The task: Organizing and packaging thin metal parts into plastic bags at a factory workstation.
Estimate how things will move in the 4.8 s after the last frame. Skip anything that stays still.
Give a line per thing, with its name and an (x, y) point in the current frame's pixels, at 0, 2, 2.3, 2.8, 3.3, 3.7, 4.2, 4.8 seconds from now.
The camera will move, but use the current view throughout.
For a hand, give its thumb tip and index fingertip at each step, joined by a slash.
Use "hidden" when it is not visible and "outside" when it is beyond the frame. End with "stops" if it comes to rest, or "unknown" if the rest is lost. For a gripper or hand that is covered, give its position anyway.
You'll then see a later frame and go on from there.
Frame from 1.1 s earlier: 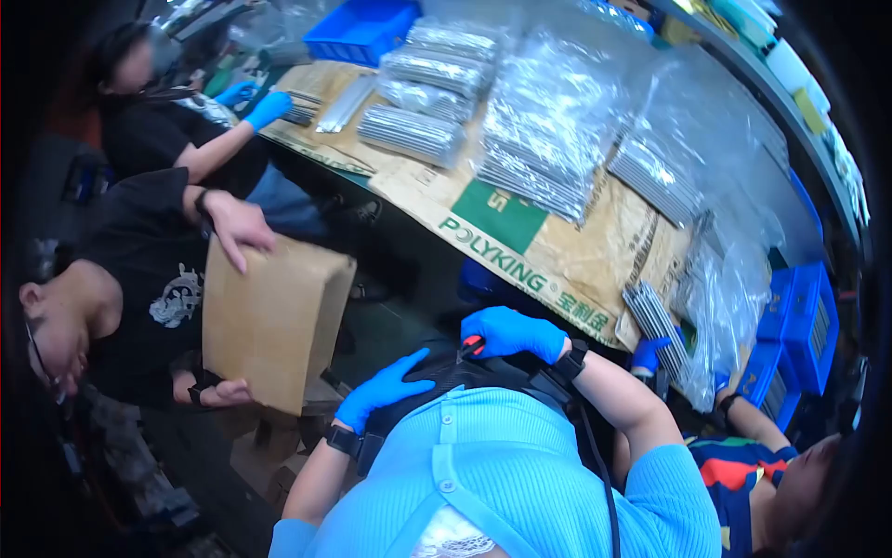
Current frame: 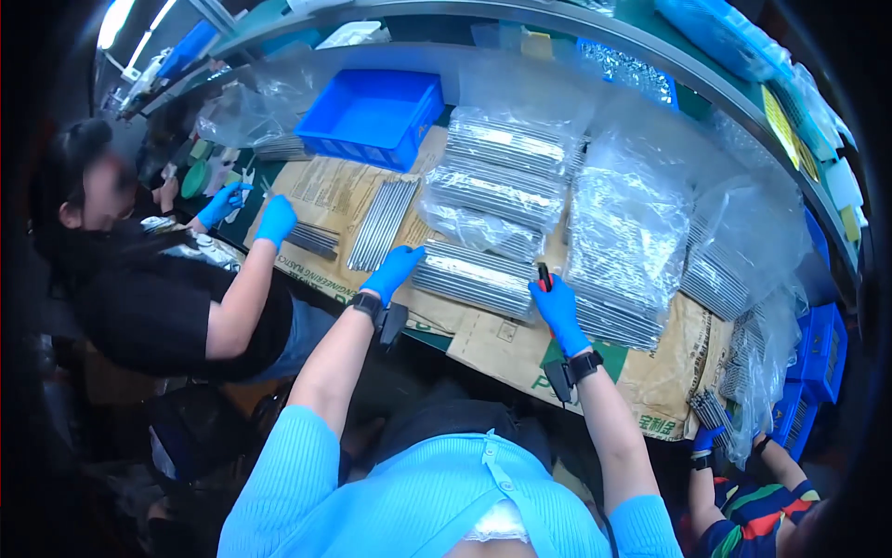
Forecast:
red utility knife: (544, 278) (506, 270) (495, 306) (493, 298) (504, 303) (488, 298) (504, 303) (521, 264)
clear bag of metal rods: (477, 279) (444, 272) (443, 278) (446, 287) (458, 282) (446, 276) (446, 273) (454, 279)
left hand: (425, 249)/(419, 257) (429, 264)/(427, 260) (436, 277)/(435, 273) (413, 269)/(408, 269) (443, 272)/(441, 271) (432, 273)/(432, 273) (432, 252)/(429, 248) (408, 249)/(414, 247)
right hand: (533, 282)/(545, 286) (501, 280)/(515, 271) (480, 300)/(476, 290) (452, 291)/(454, 291) (483, 298)/(479, 291) (467, 291)/(464, 284) (485, 297)/(477, 278) (510, 262)/(521, 260)

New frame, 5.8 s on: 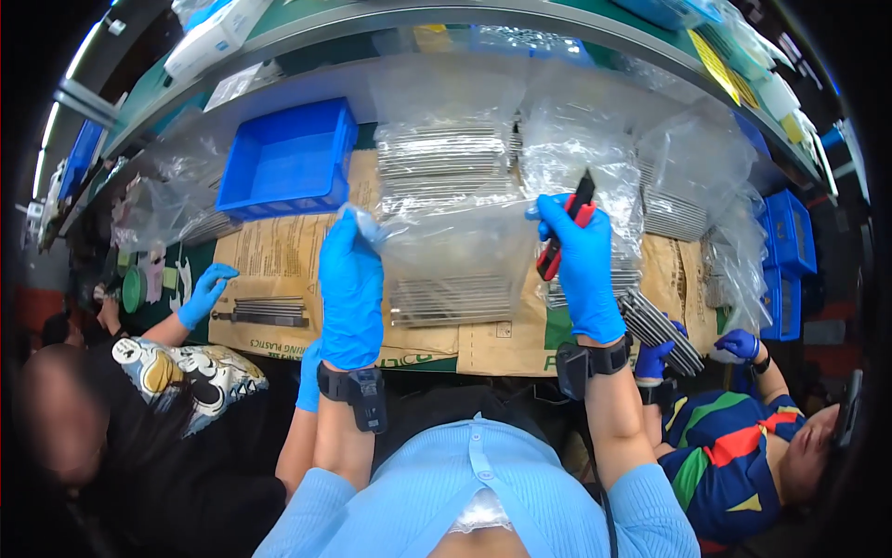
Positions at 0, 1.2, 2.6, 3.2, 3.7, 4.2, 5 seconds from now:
red utility knife: (567, 223) (486, 463) (484, 549) (438, 473) (344, 341) (493, 444) (513, 463)
clear bag of metal rods: (453, 279) (201, 209) stops
left hand: (345, 220)/(356, 214) (448, 417)/(451, 391) (375, 455)/(385, 442) (353, 432)/(362, 423) (341, 446)/(349, 438) (365, 449)/(371, 442) (416, 467)/(422, 456)
right hand: (543, 200)/(537, 211) (483, 485)/(449, 474) outside/(438, 540) (423, 492)/(404, 466) (353, 363)/(354, 333) (487, 460)/(484, 450) (502, 474)/(498, 452)

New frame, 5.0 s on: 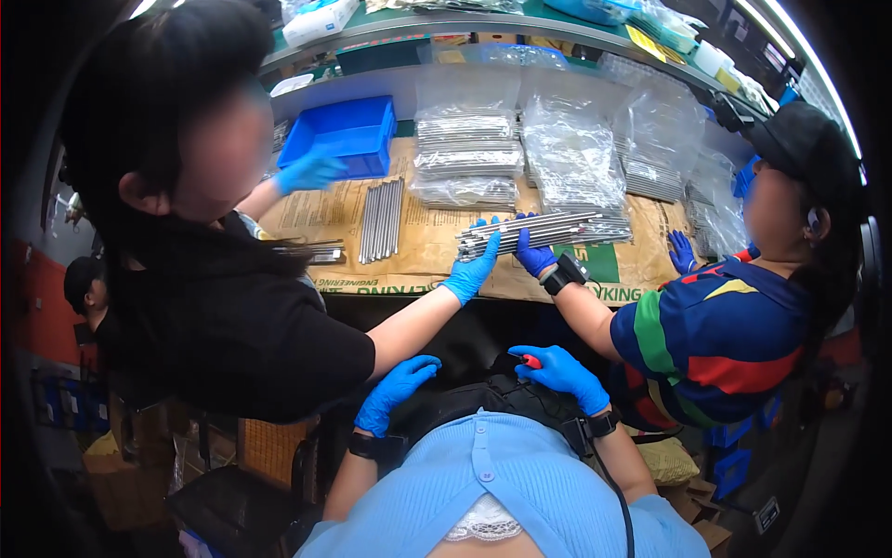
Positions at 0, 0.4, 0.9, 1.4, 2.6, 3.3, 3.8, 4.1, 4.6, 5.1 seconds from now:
red utility knife: (530, 361) (531, 358) (529, 314) (523, 249) (477, 153) (466, 152) (471, 147) (497, 137) (511, 112) (527, 125)
clear bag of metal rods: (467, 130) (467, 130) (467, 130) (467, 130) (475, 118) (470, 121) (467, 110) (463, 105) (460, 117) (463, 122)
left hand: (436, 370)/(442, 365) (452, 376)/(455, 371) (452, 355)/(456, 350) (442, 223)/(436, 215) (445, 123)/(450, 131) (436, 131)/(442, 136) (433, 110)/(439, 114) (420, 97)/(425, 99) (423, 108)/(414, 107) (425, 135)/(418, 137)
right hand: (520, 372)/(515, 352) (522, 369)/(514, 348) (509, 326)/(503, 309) (508, 245)/(514, 238) (480, 161)/(479, 148) (472, 157)/(472, 146) (475, 152)/(479, 147) (493, 144)/(496, 134) (502, 114)/(516, 101) (513, 129)/(517, 132)

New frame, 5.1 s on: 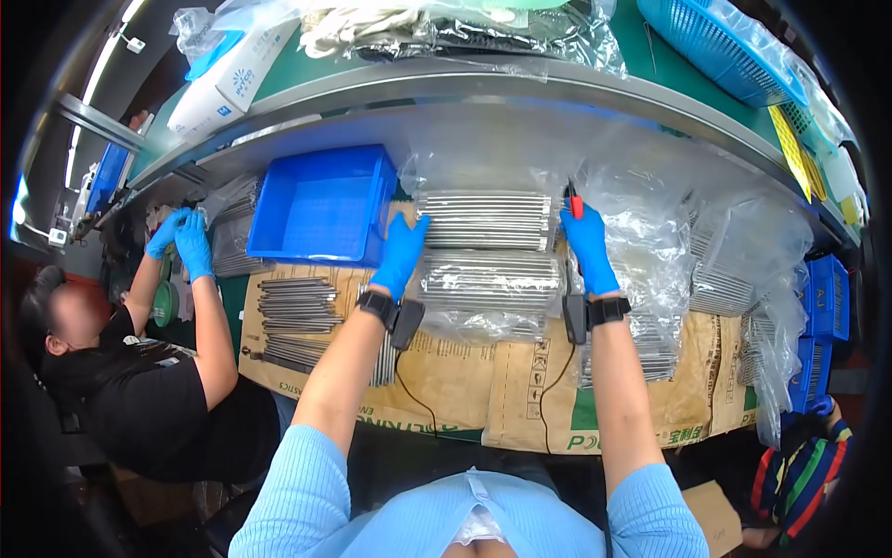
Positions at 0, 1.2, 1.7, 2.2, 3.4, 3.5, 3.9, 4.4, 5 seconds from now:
red utility knife: (576, 205) (562, 374) (563, 379) (559, 412) (541, 426) (524, 417) (521, 424) (545, 356) (517, 398)
clear bag of metal rods: (491, 279) (479, 339) (478, 351) (477, 401) (480, 397) (467, 393) (469, 392) (471, 377) (464, 383)
left hand: (425, 220)/(415, 213) (418, 362)/(414, 369) (420, 376)/(418, 385) (422, 381)/(427, 396) (435, 413)/(434, 410) (430, 410)/(432, 413) (428, 404)/(429, 411) (445, 309)/(454, 315) (441, 313)/(445, 328)
right hand: (555, 211)/(560, 212) (546, 368)/(552, 374) (541, 379)/(550, 383) (539, 407)/(546, 412) (525, 418)/(531, 418) (513, 412)/(518, 414) (511, 407)/(506, 413) (532, 336)/(531, 336) (485, 387)/(497, 385)

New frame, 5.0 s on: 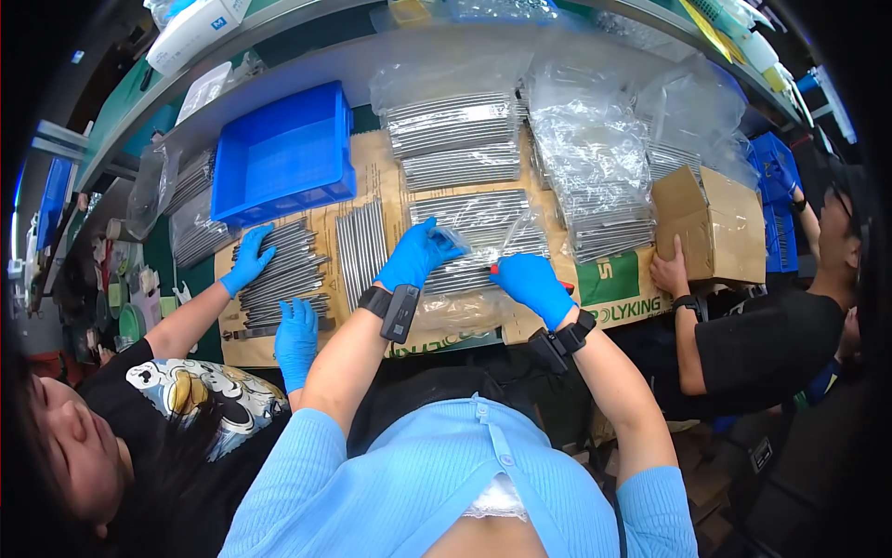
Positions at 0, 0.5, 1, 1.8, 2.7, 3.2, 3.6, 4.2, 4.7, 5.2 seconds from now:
red utility knife: (530, 278) (499, 255) (517, 272) (511, 327) (512, 313) (522, 352) (508, 343) (501, 343) (472, 347) (580, 252)
clear bag of metal rods: (477, 272) (438, 249) (445, 250) (488, 275) (494, 280) (497, 276) (498, 278) (495, 280) (493, 282) (487, 272)
left hand: (433, 216)/(442, 227) (421, 226)/(417, 226) (446, 210)/(444, 222) (449, 263)/(456, 268) (470, 252)/(474, 264) (496, 287)/(509, 280) (495, 282)/(491, 280) (487, 290)/(487, 286) (499, 258)/(495, 254) (420, 210)/(398, 187)
right hand: (496, 275)/(506, 272) (468, 255)/(471, 254) (476, 265)/(476, 265) (484, 321)/(497, 316) (508, 318)/(513, 310) (515, 332)/(513, 324) (501, 317)/(496, 317) (497, 307)/(487, 312) (475, 341)/(479, 347) (566, 250)/(572, 235)

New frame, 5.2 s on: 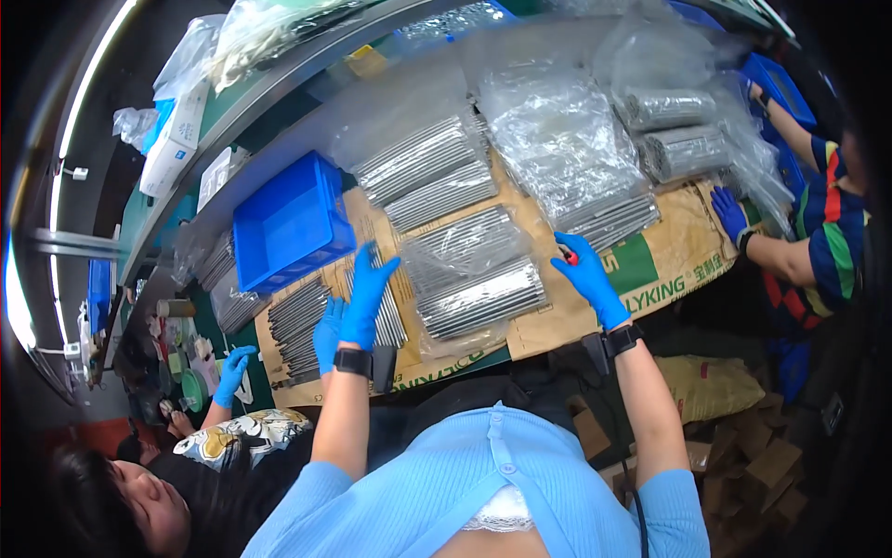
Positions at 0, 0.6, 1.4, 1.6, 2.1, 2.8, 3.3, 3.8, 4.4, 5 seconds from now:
red utility knife: (569, 254) (536, 247) (546, 149) (520, 142) (583, 195) (665, 403) (653, 420) (639, 418) (666, 363) (733, 205)
clear bag of metal rods: (478, 297) (467, 285) (351, 158) (388, 153) (427, 171) (201, 478) (201, 478) (201, 478) (201, 478) hidden
left hand: (400, 254)/(379, 237) (423, 268)/(433, 274) (328, 225)/(344, 220) (355, 194)/(370, 202) (363, 249)/(368, 244) (500, 370)/(511, 367) (479, 393)/(488, 389) (447, 406)/(455, 401) (495, 361)/(493, 354) (677, 168)/(668, 150)
right hand: (553, 256)/(557, 239) (516, 238)/(517, 246) (499, 158)/(502, 161) (488, 134)/(492, 140) (559, 168)/(548, 161) (650, 412)/(650, 387) (641, 431)/(643, 405) (628, 431)/(630, 405) (656, 374)/(665, 353) (731, 213)/(729, 194)

